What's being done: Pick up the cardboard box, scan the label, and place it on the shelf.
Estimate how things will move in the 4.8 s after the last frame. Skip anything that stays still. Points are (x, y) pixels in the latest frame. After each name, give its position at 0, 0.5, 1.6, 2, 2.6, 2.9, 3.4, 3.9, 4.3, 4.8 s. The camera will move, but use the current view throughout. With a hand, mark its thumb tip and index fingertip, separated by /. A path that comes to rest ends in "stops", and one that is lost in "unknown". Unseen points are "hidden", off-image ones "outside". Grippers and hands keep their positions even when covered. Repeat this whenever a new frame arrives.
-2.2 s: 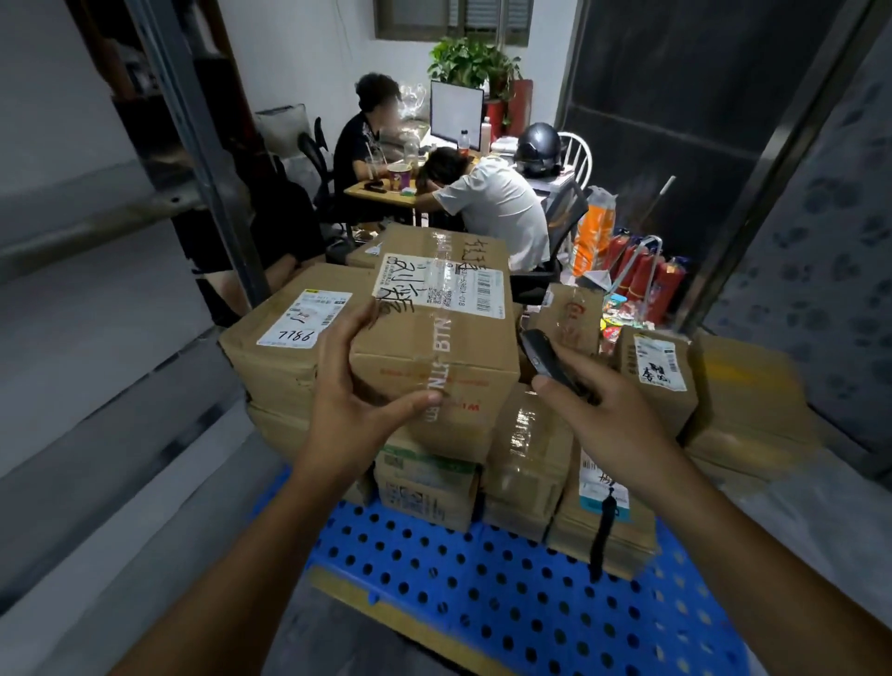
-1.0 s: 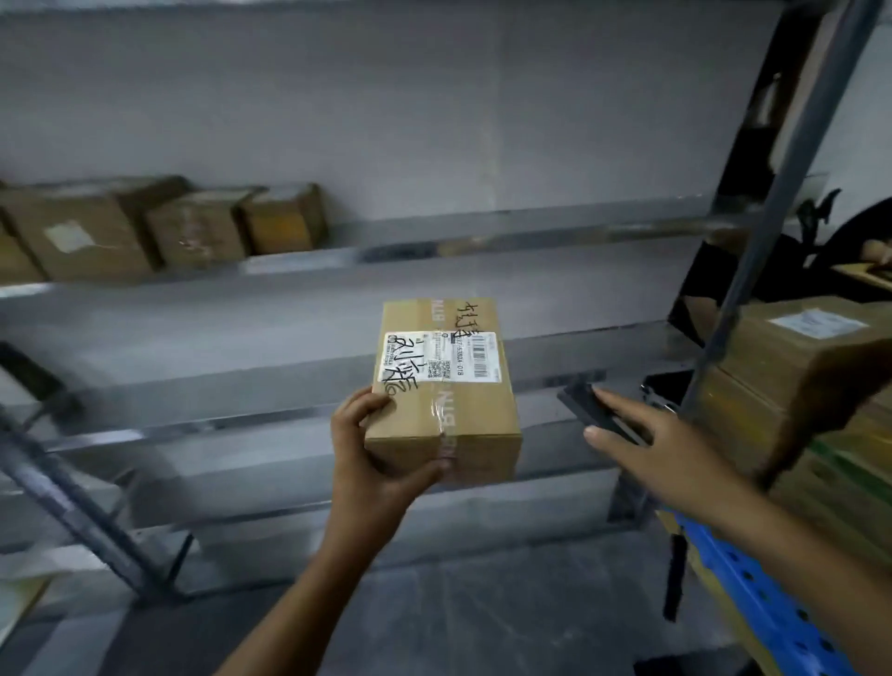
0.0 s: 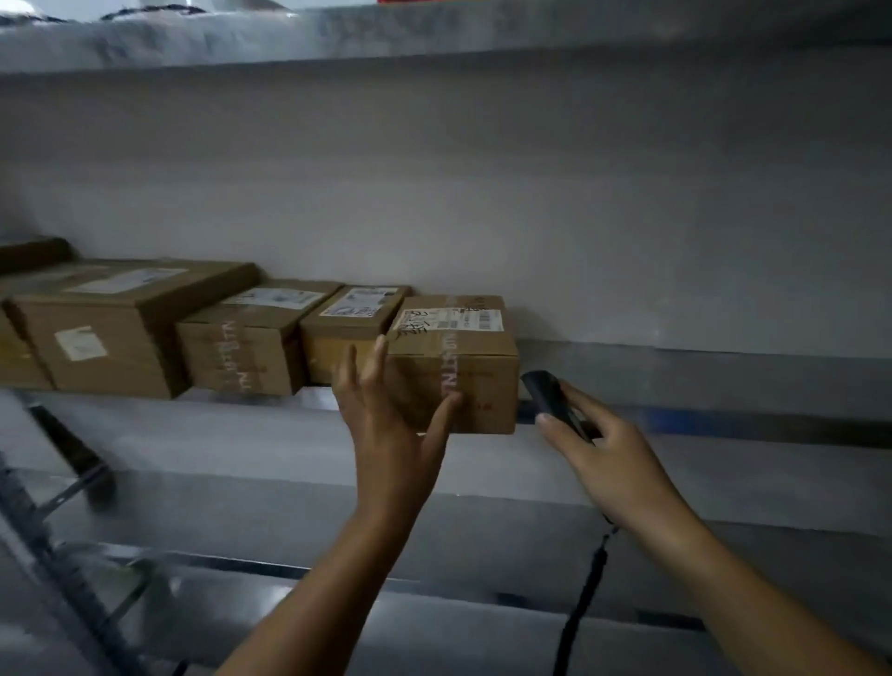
black handheld barcode scanner: (553, 401) (547, 359) hidden hidden outside outside hidden hidden outside (755, 432)
cardboard box with BTN tape: (453, 360) (443, 340) hidden hidden hidden hidden (438, 350) stops
dented cardboard box marked 7786: hidden hidden outside outside outside outside outside outside outside (626, 390)
left hand: (460, 397)/(387, 337) (507, 404)/(455, 339) outside outside outside outside outside unknown
right hand: (541, 411)/(547, 372) (540, 362)/(544, 333) unknown

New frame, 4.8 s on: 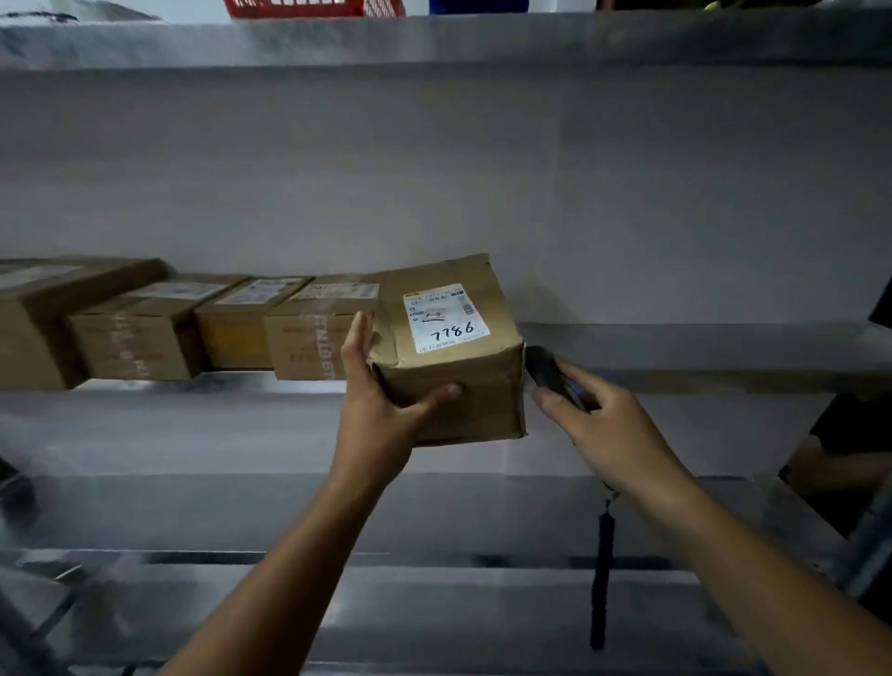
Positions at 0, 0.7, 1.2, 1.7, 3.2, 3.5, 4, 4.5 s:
black handheld barcode scanner: (553, 378) (560, 377) outside hidden hidden hidden outside (877, 555)
dented cardboard box marked 7786: (446, 348) (429, 326) stops
cardboard box with yellow tape: outside outside outside outside outside outside outside (711, 505)
left hand: (460, 392)/(366, 309) (498, 381)/(462, 332) outside outside outside outside unknown
right hand: (540, 385)/(543, 350) (549, 383)/(555, 353) outside unknown

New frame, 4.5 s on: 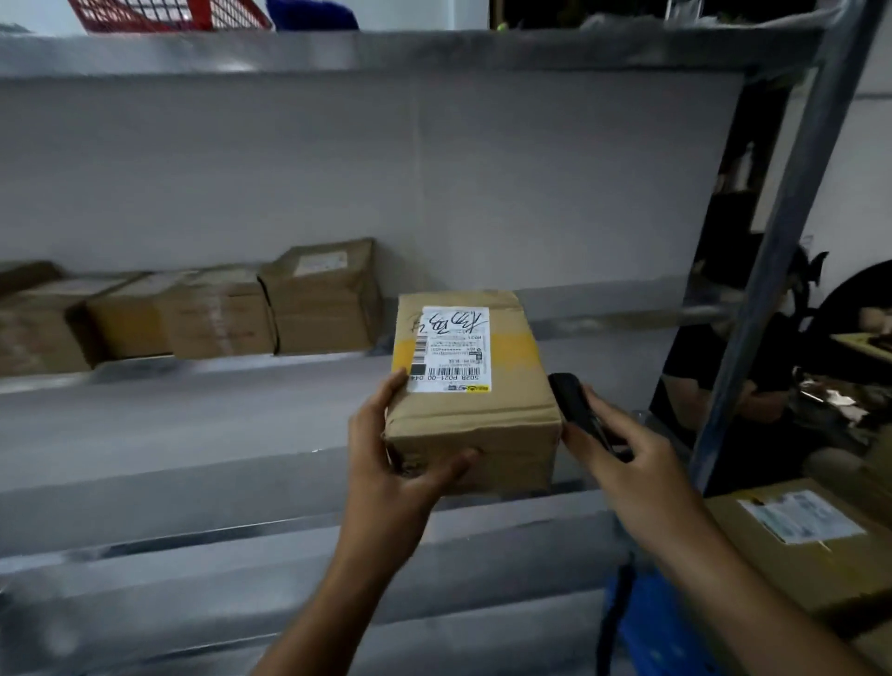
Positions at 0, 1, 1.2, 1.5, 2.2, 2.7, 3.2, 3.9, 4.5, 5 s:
black handheld barcode scanner: (580, 408) (491, 301) (553, 369) (741, 614) hidden hidden hidden hidden outside (718, 444)
cardboard box with yellow tape: (471, 387) (415, 288) stops
cardboard box with blue-striped label: outside outside outside outside outside outside outside outside (608, 647) (571, 407)
left hand: (473, 461)/(402, 371) (473, 340)/(431, 294) (503, 394)/(477, 355) (666, 586)/(659, 551) outside unknown
right hand: (572, 430)/(579, 378) (485, 305)/(489, 281) (540, 374)/(552, 347) (710, 612)/(753, 576) unknown

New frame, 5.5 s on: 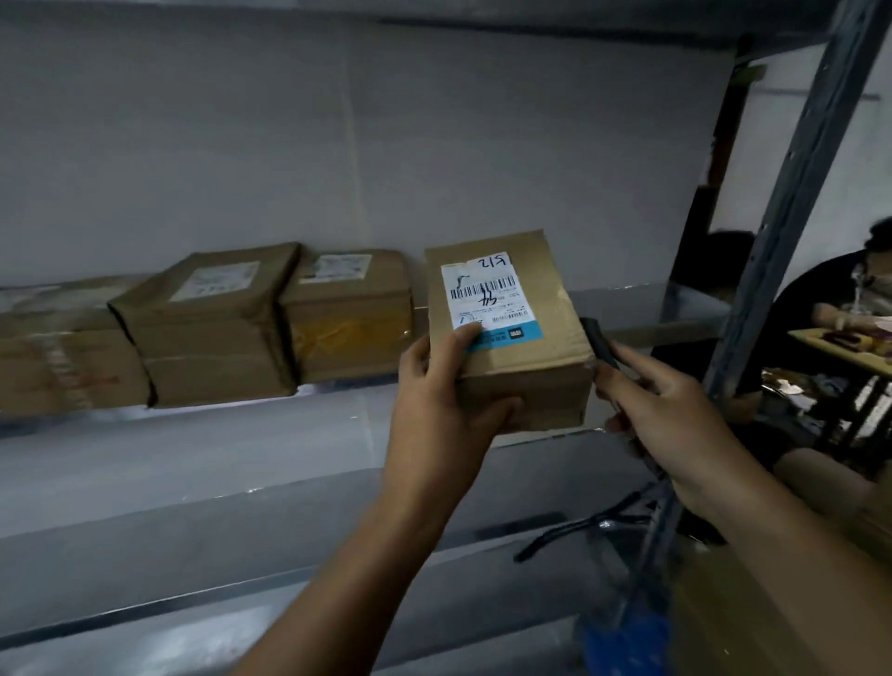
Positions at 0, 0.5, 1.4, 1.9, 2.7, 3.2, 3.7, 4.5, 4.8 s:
black handheld barcode scanner: (601, 350) (546, 304) hidden hidden hidden hidden hidden outside outside
cardboard box with blue-striped label: (506, 329) (470, 307) hidden hidden hidden hidden hidden (474, 308) (474, 308)
small cardboard box with black scribbled label: outside outside outside outside outside hidden outside outside (772, 423)
left hand: (512, 403)/(482, 324) (511, 386)/(502, 316) unknown
right hand: (600, 352)/(599, 327) (537, 304)/(545, 289) unknown

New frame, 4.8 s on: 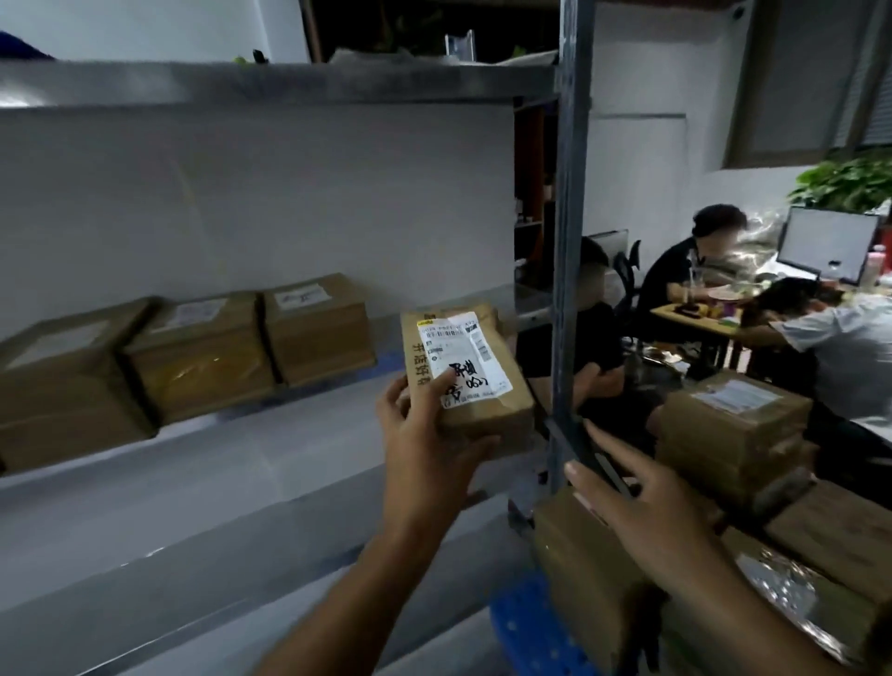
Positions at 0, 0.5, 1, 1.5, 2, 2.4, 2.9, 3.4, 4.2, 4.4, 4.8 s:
black handheld barcode scanner: (585, 454) (523, 342) (560, 358) (809, 452) (807, 479) (848, 550) outside outside (576, 330) (596, 326) (704, 372)
small cardboard box with black scribbled label: (464, 374) (415, 309) (385, 296) hidden hidden hidden hidden (390, 310) stops
small cardboard box marked 7766: (734, 421) (734, 421) (734, 421) (734, 421) (731, 422) (742, 458) (816, 553) (710, 497) (471, 286) (462, 291) (462, 291)
left hand: (491, 447)/(456, 376) (447, 326)/(417, 287) (460, 338)/(433, 282) (662, 439)/(647, 392) (705, 444)/(706, 404) (700, 503)/(697, 450) (737, 636)/(777, 563) (730, 594)/(669, 496) (494, 304)/(459, 268) (539, 318)/(536, 277) (557, 334)/(529, 298)
right hand: (575, 466)/(582, 416) (514, 346)/(517, 317) (553, 368)/(551, 333) (795, 461)/(800, 423) (789, 485)/(809, 466) (834, 572)/(843, 521) outside outside (573, 335)/(579, 313) (594, 334)/(602, 311) (707, 379)/(698, 355)

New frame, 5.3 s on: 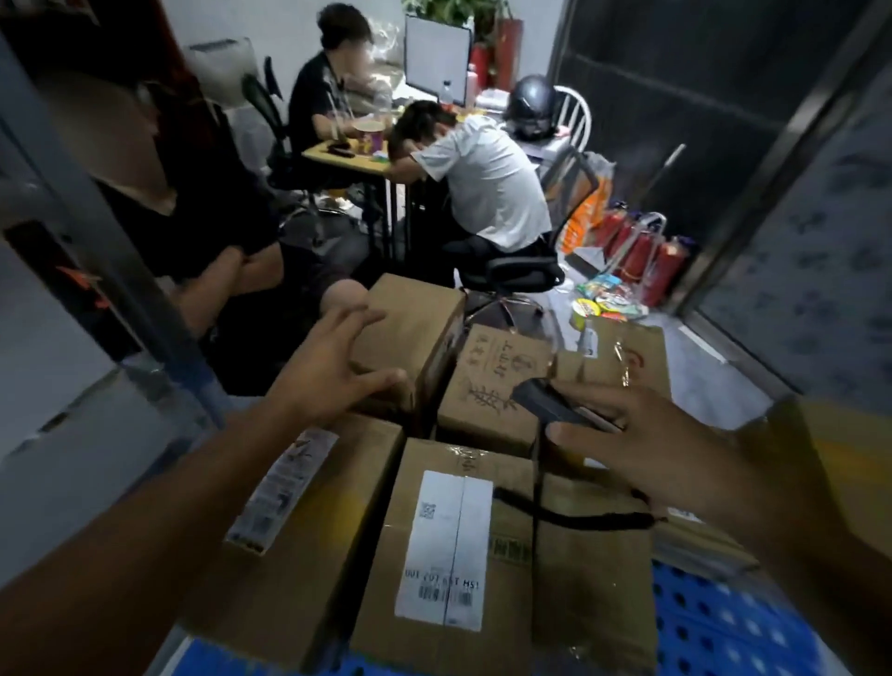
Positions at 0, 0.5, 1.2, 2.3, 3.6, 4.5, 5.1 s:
black handheld barcode scanner: (557, 408) (687, 476) (769, 388) (586, 327) (245, 202) (413, 527) outside
small cardboard box with red logo: (623, 360) (622, 381) (587, 300) (422, 294) outside hidden hidden
wide cardboard box with yellow tape: (293, 530) (293, 530) (293, 530) (293, 530) (293, 530) (278, 540) outside
left hand: (405, 374)/(382, 314) (624, 444)/(620, 349) (545, 393)/(622, 348) (476, 405)/(448, 295) (37, 249)/outside outside/(201, 544) outside
right hand: (551, 427)/(537, 388) (675, 498)/(675, 442) (771, 419)/(748, 344) (588, 360)/(581, 314) (232, 212)/(231, 172) (410, 571)/(397, 489) outside

